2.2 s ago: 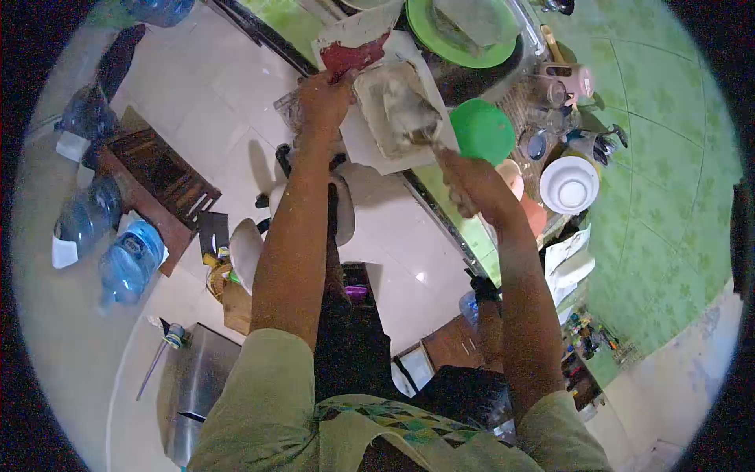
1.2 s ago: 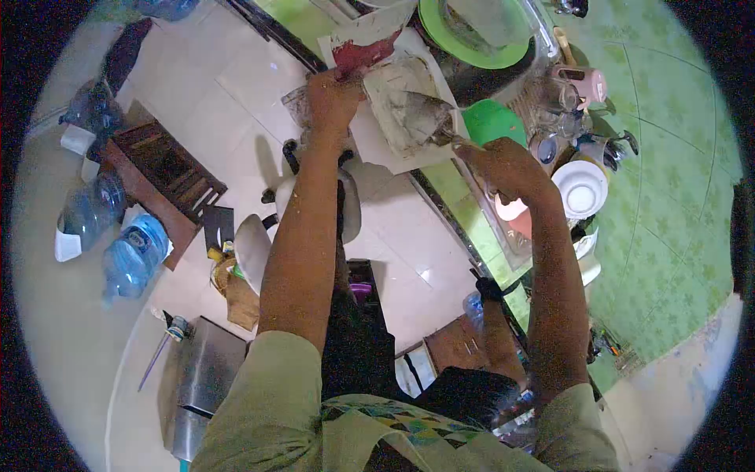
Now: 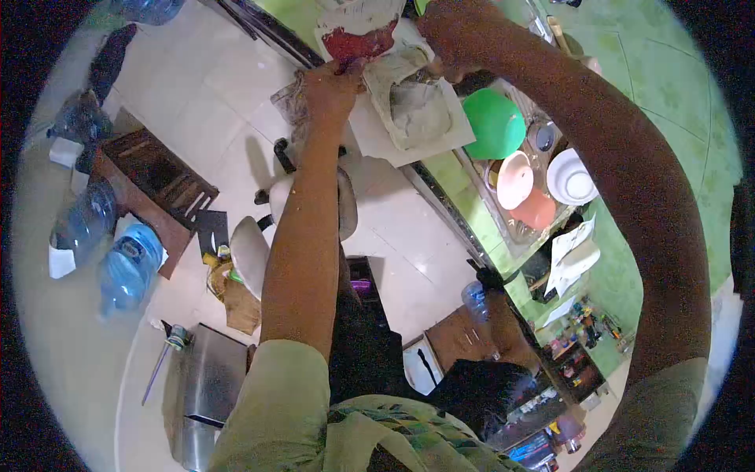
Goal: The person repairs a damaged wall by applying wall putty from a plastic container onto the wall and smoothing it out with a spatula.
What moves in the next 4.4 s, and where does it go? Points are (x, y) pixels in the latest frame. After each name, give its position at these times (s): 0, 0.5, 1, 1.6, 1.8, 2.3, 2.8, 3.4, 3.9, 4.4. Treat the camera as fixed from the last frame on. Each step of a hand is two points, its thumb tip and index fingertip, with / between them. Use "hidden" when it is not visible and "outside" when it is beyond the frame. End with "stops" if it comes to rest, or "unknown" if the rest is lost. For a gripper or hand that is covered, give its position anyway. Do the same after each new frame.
metal trowel with wooden handle: (427, 73) (457, 77) (418, 125) (424, 128) (445, 125) (430, 128) (433, 123) (424, 123) stops
right hand: (471, 68)/(467, 49) (484, 102)/(503, 82) (439, 157)/(443, 146) (442, 165)/(443, 155) (460, 167)/(458, 154) (454, 173)/(443, 148) (444, 162)/(452, 153) (437, 148)/(455, 148) (450, 148)/(455, 143) (443, 147)/(456, 145)

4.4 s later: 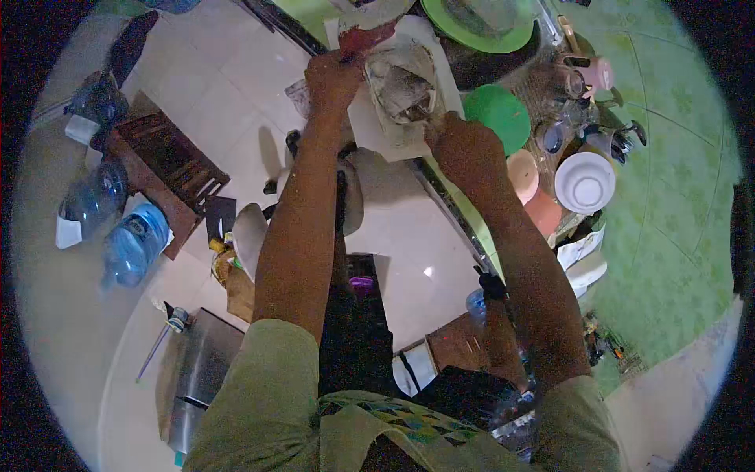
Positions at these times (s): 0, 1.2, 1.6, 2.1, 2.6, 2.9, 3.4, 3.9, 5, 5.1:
wide red putty scraper: (368, 29) (367, 34) (365, 27) (372, 29) (374, 30) (373, 37) (370, 32) (354, 33) (316, 39) (318, 38)
metal trowel with wooden handle: (418, 110) (394, 10) (457, 96) (431, 130) (414, 126) (418, 112) (405, 109) (419, 119) (422, 126) (418, 104)
left hand: (363, 54)/(361, 63) (363, 54)/(358, 55) (362, 50)/(358, 54) (367, 51)/(360, 52) (367, 49)/(358, 56) (362, 58)/(358, 47) (352, 55)/(348, 56) (360, 57)/(346, 66) (343, 61)/(344, 73) (346, 62)/(346, 71)
right hand: (436, 136)/(451, 135) (457, 43)/(460, 40) (496, 127)/(497, 107) (455, 161)/(457, 152) (435, 161)/(434, 151) (437, 149)/(438, 140) (425, 140)/(428, 133) (425, 148)/(448, 148) (443, 162)/(441, 150) (433, 142)/(434, 132)

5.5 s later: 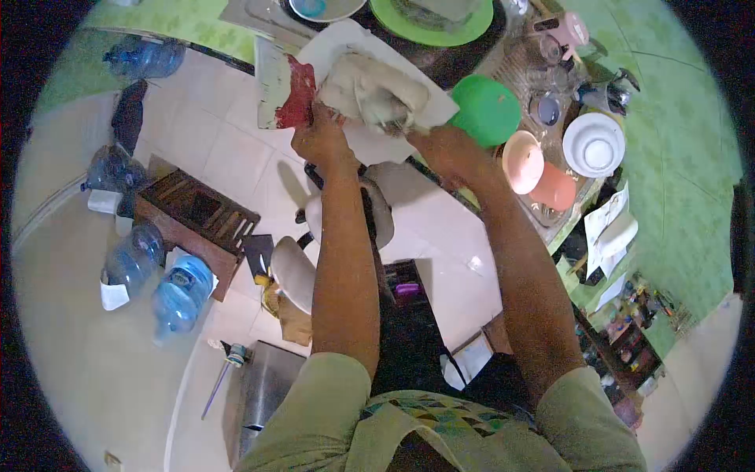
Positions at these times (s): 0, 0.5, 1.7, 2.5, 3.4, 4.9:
wide red putty scraper: (289, 88) (289, 95) (302, 98) (302, 82) (291, 86) (295, 82)
metal trowel with wooden handle: (396, 123) (385, 128) (392, 111) (403, 150) (409, 155) (391, 121)
right hand: (415, 146)/(417, 140) (392, 154)/(414, 159) (403, 105)/(404, 92) (426, 166)/(424, 160) (445, 156)/(427, 183) (408, 151)/(420, 141)

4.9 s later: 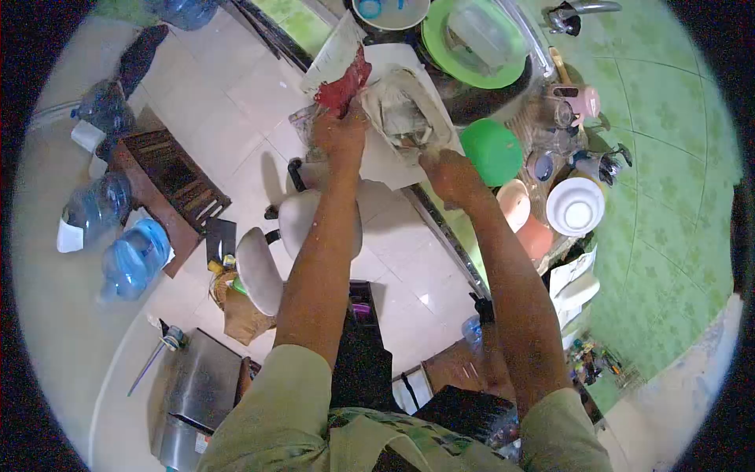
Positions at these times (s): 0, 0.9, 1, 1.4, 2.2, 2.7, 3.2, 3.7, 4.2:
metal trowel with wooden handle: (414, 137) (420, 134) (417, 140) (453, 137) (449, 101) (426, 97) (442, 120) (437, 129) (443, 138)
right hand: (423, 169)/(434, 163) (441, 169)/(448, 160) (436, 165)/(448, 161) (481, 160)/(495, 151) (486, 87)/(479, 80) (465, 104)/(459, 95) (455, 151)/(471, 140) (458, 145)/(473, 149) (462, 168)/(486, 162)

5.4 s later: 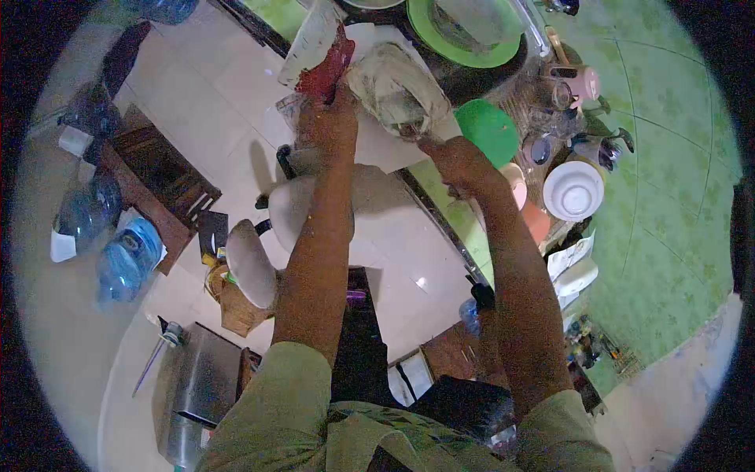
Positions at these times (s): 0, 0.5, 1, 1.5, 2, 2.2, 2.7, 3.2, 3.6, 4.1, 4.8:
metal trowel with wooden handle: (410, 129) (411, 119) (405, 118) (438, 119) (434, 101) (427, 92) (453, 106) (448, 167) (493, 146) (467, 116) (421, 135)
right hand: (435, 152)/(430, 150) (428, 146)/(435, 148) (412, 141)/(431, 157) (463, 135)/(480, 125) (473, 89)/(472, 83) (458, 82)/(459, 77) (486, 145)/(488, 127) (467, 201)/(477, 196) (528, 182)/(528, 171) (507, 137)/(497, 121) (448, 136)/(461, 114)

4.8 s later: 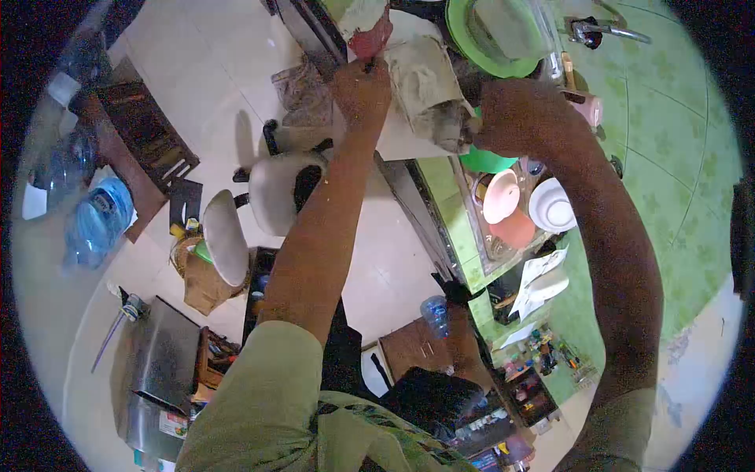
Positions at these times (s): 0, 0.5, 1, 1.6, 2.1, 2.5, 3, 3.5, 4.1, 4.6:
wide red putty scraper: (367, 26) (370, 25) (372, 22) (415, 13) hidden hidden hidden hidden hidden hidden
metal trowel with wooden handle: (461, 126) (461, 137) (443, 124) (571, 174) (672, 325) (710, 356) hidden (661, 441) (492, 259) (457, 121)
left hand: (385, 59)/(375, 65) (385, 62)/(375, 59) (385, 57)/(382, 59) (380, 50)/(374, 36) unknown
right hand: (489, 133)/(500, 115) (501, 161)/(503, 166) (465, 151)/(454, 162) (550, 236)/(551, 220) (635, 351)/(658, 342) (660, 396)/(678, 381) unknown

